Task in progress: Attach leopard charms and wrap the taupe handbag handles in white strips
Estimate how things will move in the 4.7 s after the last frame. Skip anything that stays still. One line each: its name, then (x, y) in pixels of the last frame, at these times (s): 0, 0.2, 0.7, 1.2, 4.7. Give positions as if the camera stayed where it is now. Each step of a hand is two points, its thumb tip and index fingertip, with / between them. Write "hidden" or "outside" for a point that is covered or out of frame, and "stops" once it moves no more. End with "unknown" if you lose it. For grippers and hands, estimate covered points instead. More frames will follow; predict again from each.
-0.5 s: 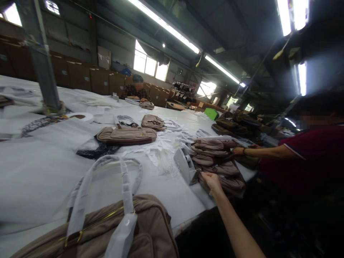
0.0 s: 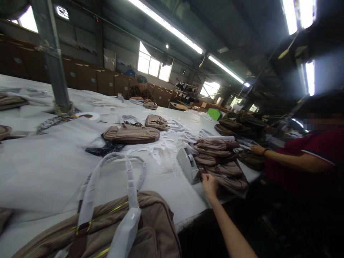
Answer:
small piece of clear tape: (203, 174) (206, 184) outside outside hidden
right hand: (204, 175)/(202, 177) (205, 181)/(204, 185) outside outside outside

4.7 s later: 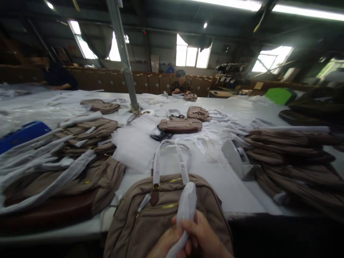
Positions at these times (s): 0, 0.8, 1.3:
taupe handbag with white-wrapped strap: (168, 215) (172, 218) (188, 210)
left hand: (185, 222)/(193, 229) (141, 187)/(139, 180) (145, 176)/(143, 173)
right hand: (183, 218)/(177, 216) (209, 198)/(212, 189) (225, 185)/(225, 181)

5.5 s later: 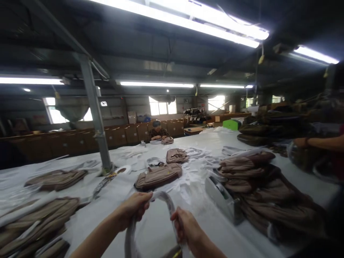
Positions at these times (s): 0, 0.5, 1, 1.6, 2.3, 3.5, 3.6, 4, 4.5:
taupe handbag with white-wrapped strap: (172, 252) (194, 244) (175, 221) (125, 235) (137, 220) (141, 226) (141, 227) (161, 245) (164, 245)
white fastening strip: hidden hidden (148, 200) (153, 208) (152, 188) (156, 190) (156, 189) (156, 185) (158, 185)
left hand: (156, 191)/(148, 204) (157, 193)/(152, 203) (157, 202)/(153, 211) (154, 200)/(152, 205) (154, 181)/(151, 186) (156, 184)/(154, 191) (157, 182)/(154, 188) (156, 184)/(155, 185) (161, 176)/(156, 179)
right hand: (177, 204)/(171, 219) (156, 221)/(159, 230) unknown

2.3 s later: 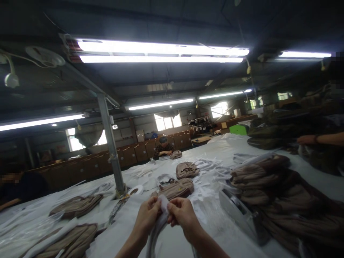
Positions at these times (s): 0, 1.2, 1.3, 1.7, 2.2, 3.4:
taupe handbag with white-wrapped strap: (153, 240) (157, 246) (157, 247) outside outside outside
left hand: (165, 198)/(164, 203) (167, 200)/(167, 208) (167, 198)/(166, 205) (168, 200)/(166, 202) (171, 192)/(167, 196) (149, 187)/(152, 191)
right hand: (164, 200)/(167, 207) (167, 205)/(167, 213) (167, 204)/(167, 212) (167, 201)/(169, 207) (169, 198)/(168, 198) (186, 225)/(184, 204)

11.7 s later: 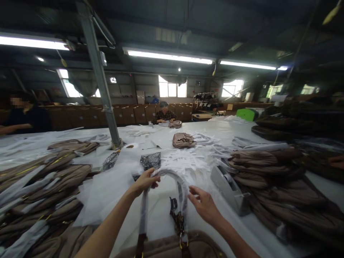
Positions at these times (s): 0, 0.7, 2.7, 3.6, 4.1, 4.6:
taupe handbag with leopard charm: (169, 249) (165, 246) hidden hidden (161, 206) (164, 214)
white fastening strip: hidden hidden hidden (179, 157) (168, 191) (166, 190)
left hand: (161, 177)/(159, 177) (156, 200)/(156, 196) unknown
right hand: (190, 195)/(188, 189) (190, 184)/(186, 180) unknown

